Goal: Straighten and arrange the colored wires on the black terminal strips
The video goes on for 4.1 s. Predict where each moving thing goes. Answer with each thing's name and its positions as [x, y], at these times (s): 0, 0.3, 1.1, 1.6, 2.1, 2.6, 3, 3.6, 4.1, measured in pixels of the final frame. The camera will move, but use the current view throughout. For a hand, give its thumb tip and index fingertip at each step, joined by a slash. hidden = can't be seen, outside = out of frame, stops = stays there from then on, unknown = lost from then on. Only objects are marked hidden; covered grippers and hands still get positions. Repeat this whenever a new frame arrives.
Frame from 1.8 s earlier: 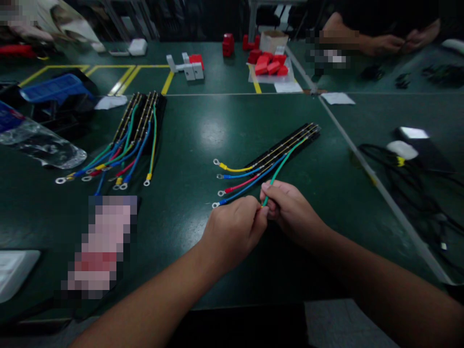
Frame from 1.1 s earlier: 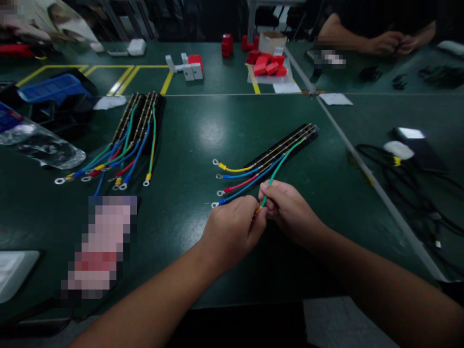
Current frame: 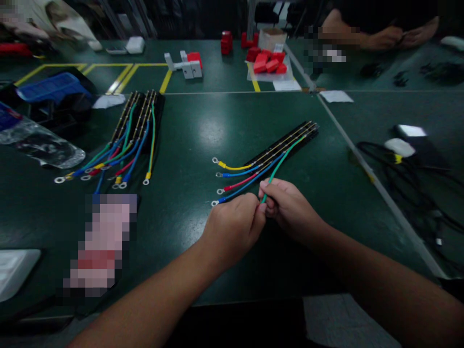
left hand: [262, 210]/[256, 214] [265, 211]/[256, 213] [263, 205]/[255, 221] [260, 198]/[275, 209] [266, 202]/[269, 212] [266, 203]/[270, 213] [264, 200]/[272, 211] [265, 200]/[270, 211] [267, 204]/[267, 213]

